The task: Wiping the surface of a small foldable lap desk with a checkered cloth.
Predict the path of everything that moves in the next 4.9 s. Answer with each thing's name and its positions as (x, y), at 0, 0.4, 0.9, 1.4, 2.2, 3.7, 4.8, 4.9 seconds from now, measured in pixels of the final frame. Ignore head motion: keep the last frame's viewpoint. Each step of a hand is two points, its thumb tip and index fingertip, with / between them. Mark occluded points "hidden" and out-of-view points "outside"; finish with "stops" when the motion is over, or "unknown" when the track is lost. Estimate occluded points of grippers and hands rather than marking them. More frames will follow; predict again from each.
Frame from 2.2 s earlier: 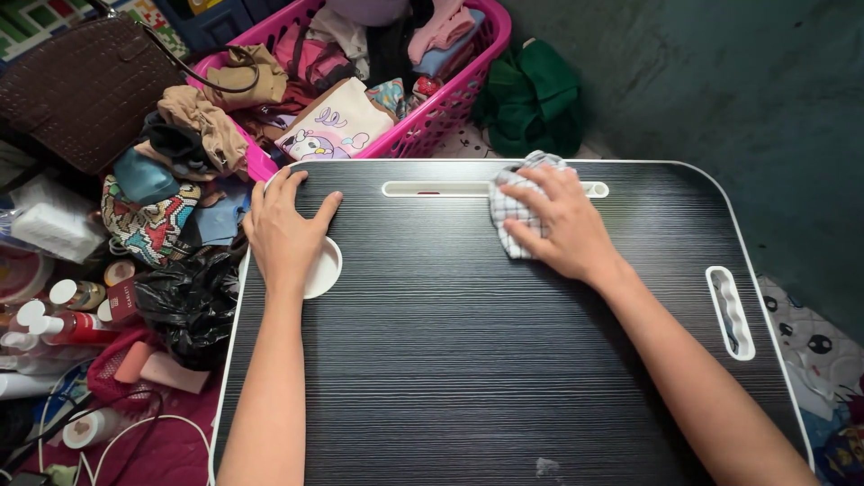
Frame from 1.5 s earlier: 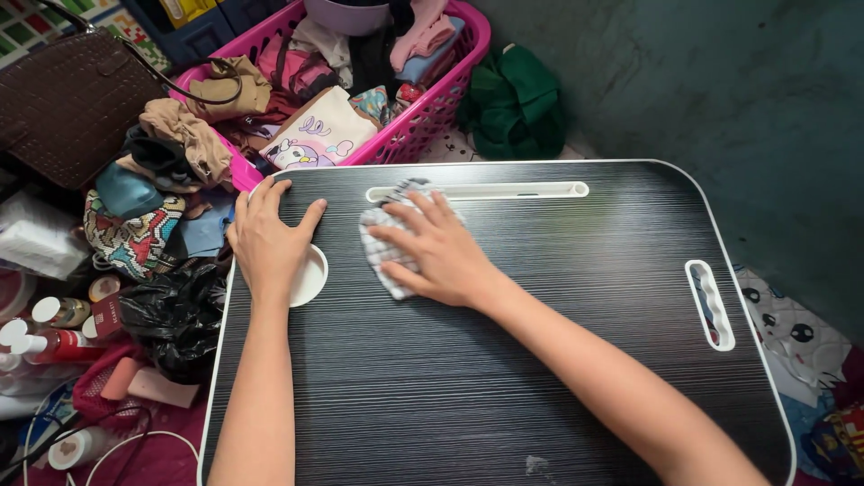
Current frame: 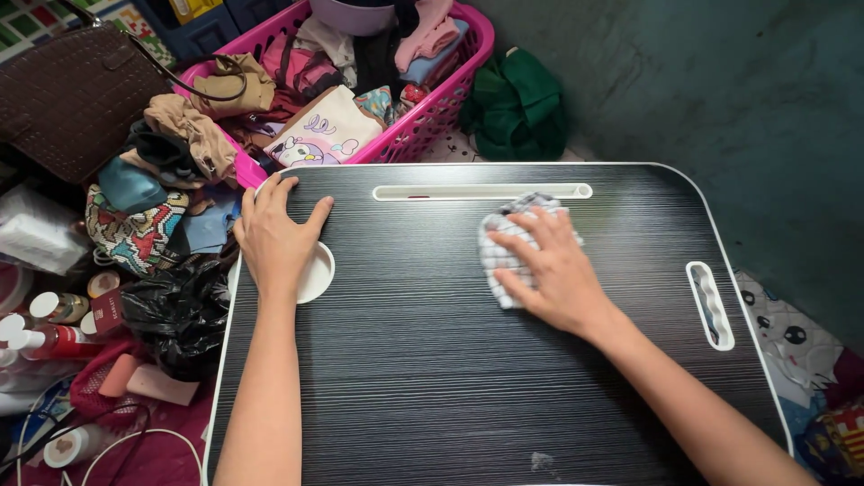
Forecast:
white checkered cloth: (527, 250) (384, 231) (390, 208) (512, 204) (530, 251) (512, 206) (660, 205) (664, 204)
right hand: (496, 275)/(491, 236) (357, 256)/(351, 221) (357, 225)/(360, 190) (480, 215)/(486, 182) (497, 272)/(505, 230) (481, 210)/(487, 190) (640, 200)/(651, 187) (644, 199)/(656, 185)

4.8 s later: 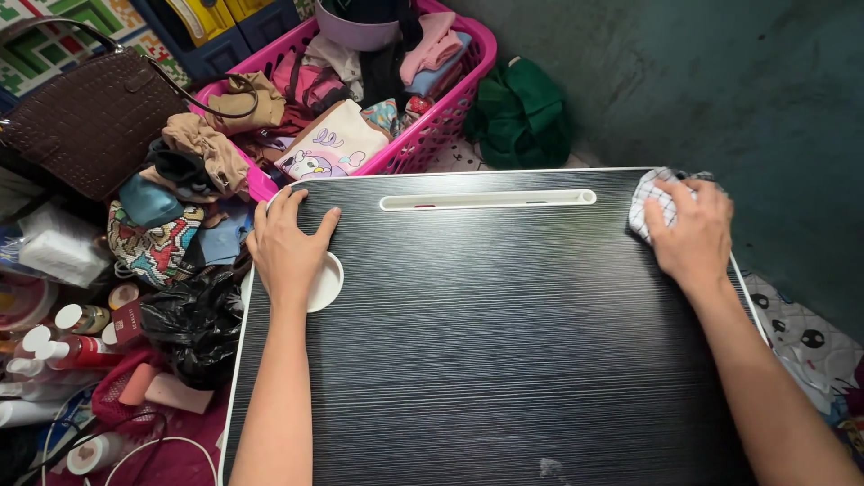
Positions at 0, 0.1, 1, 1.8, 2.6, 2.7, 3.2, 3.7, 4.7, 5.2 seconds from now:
white checkered cloth: (670, 207) (674, 205) (606, 188) (400, 240) (629, 201) (653, 197) (614, 212) (473, 212) (413, 271) (572, 226)
left hand: (337, 213)/(302, 195) (337, 212)/(303, 196) (337, 212)/(300, 194) (335, 214)/(299, 197) (336, 211)/(301, 194) (337, 211)/(302, 194) (338, 212)/(301, 194) (337, 213)/(300, 196) (312, 213)/(300, 196) (311, 213)/(299, 196)
right hand: (648, 203)/(660, 189) (653, 201)/(664, 187) (573, 190)/(596, 168) (380, 274)/(367, 232) (604, 207)/(613, 179) (627, 197)/(638, 172) (577, 224)/(590, 191) (441, 232)/(443, 195) (392, 305)/(374, 265) (543, 244)/(546, 208)

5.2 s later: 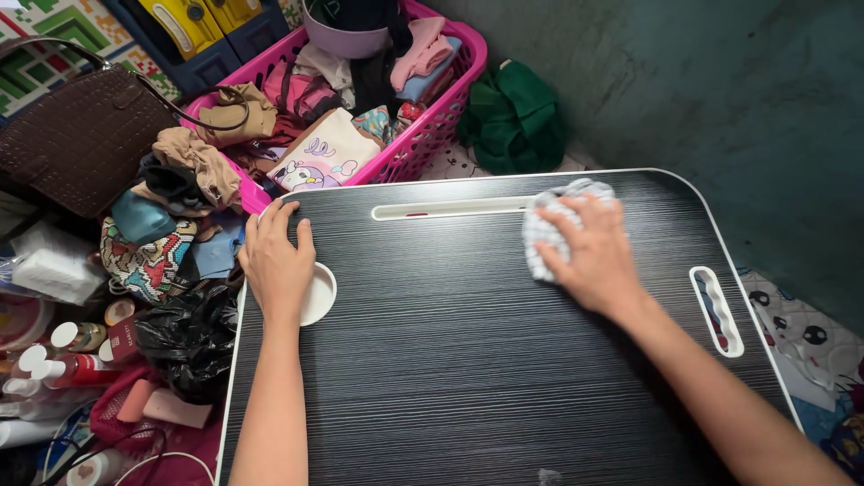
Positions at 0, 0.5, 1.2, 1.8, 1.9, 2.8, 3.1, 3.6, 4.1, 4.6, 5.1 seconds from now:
white checkered cloth: (567, 229) (661, 195) (452, 216) (351, 220) (351, 223) (541, 242) (657, 241) (663, 194) (556, 204) (437, 221) (329, 245)
left hand: (305, 222)/(293, 206) (306, 223)/(293, 206) (304, 223)/(293, 206) (304, 225)/(292, 207) (304, 225)/(292, 207) (305, 223)/(293, 207) (304, 222)/(291, 205) (300, 222)/(287, 205) (299, 223)/(286, 206) (299, 224)/(286, 207) (220, 219)/(240, 209)
right hand: (538, 248)/(540, 213) (625, 199)/(643, 175) (422, 239)/(418, 204) (318, 241)/(316, 208) (320, 247)/(317, 213) (510, 263)/(507, 227) (623, 250)/(636, 219) (630, 194)/(643, 171) (518, 221)/(520, 187) (405, 245)/(397, 211) (308, 281)/(291, 248)

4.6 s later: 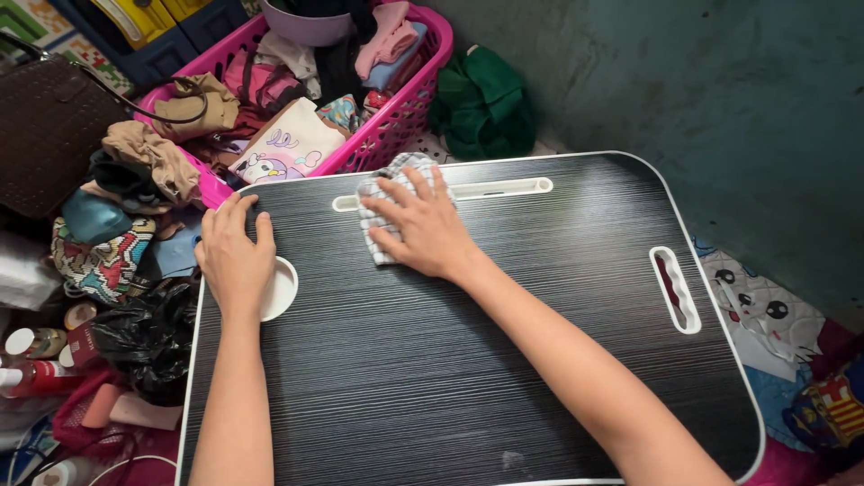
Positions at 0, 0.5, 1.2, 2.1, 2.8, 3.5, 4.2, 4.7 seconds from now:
white checkered cloth: (404, 208) (295, 237) (275, 226) (405, 235) (470, 232) (506, 249) (600, 232) (659, 274)
left hand: (265, 216)/(251, 199) (179, 213)/(200, 202) (196, 212)/(215, 205) (258, 219)/(254, 213) (263, 223)/(254, 208) stops
right hand: (372, 234)/(364, 200) (274, 273)/(256, 241) (255, 262)/(239, 229) (380, 266)/(367, 228) (437, 258)/(432, 217) (470, 281)/(463, 237) (568, 248)/(569, 213) (627, 293)/(625, 253)

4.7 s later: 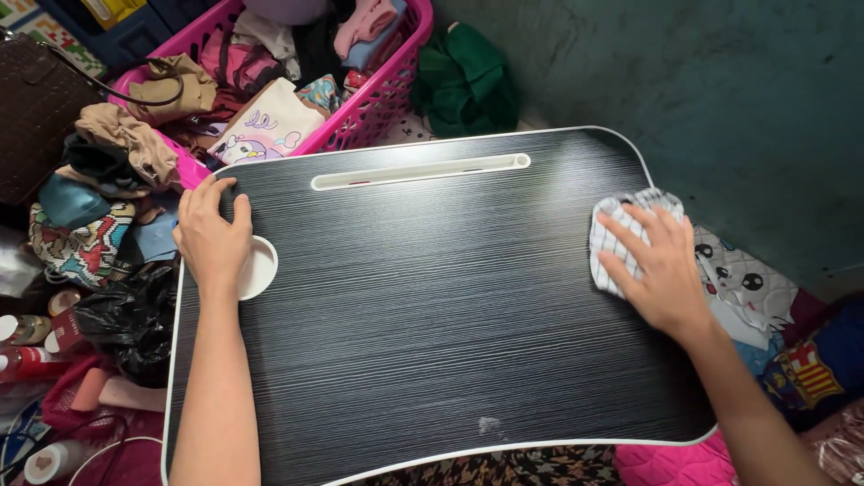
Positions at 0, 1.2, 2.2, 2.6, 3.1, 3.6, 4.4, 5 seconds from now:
white checkered cloth: (635, 240) (557, 285) (540, 272) (566, 168) (490, 155) (474, 181) (462, 256) (502, 331)
right hand: (603, 261)/(602, 222) (521, 312)/(520, 265) (503, 299)/(500, 254) (532, 176)/(542, 144) (450, 168)/(457, 136) (441, 206)/(434, 170) (426, 289)/(419, 245) (491, 379)/(462, 338)

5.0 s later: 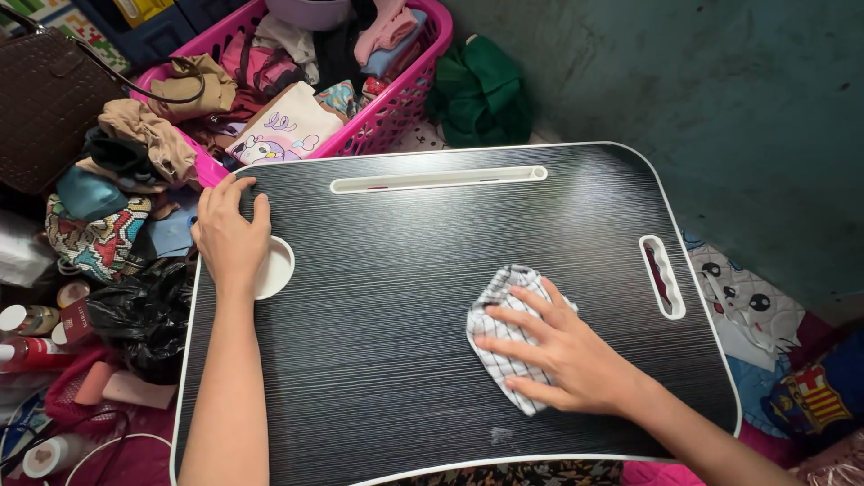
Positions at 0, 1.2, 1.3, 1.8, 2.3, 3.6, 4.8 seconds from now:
white checkered cloth: (520, 336) (441, 287) (445, 262) (397, 195) (383, 196) (300, 181) (395, 190)
left hand: (262, 198)/(250, 184) (263, 199)/(251, 185) (263, 199)/(252, 184) (265, 200)/(253, 184) (405, 237)/(402, 183) (338, 191)/(326, 160) (432, 212)/(428, 175)
right hand: (507, 383)/(479, 342) (405, 319)/(398, 274) (407, 289)/(405, 246) (360, 218)/(359, 182) (435, 164)/(423, 139) (490, 164)/(486, 148) (492, 166)/(487, 151)

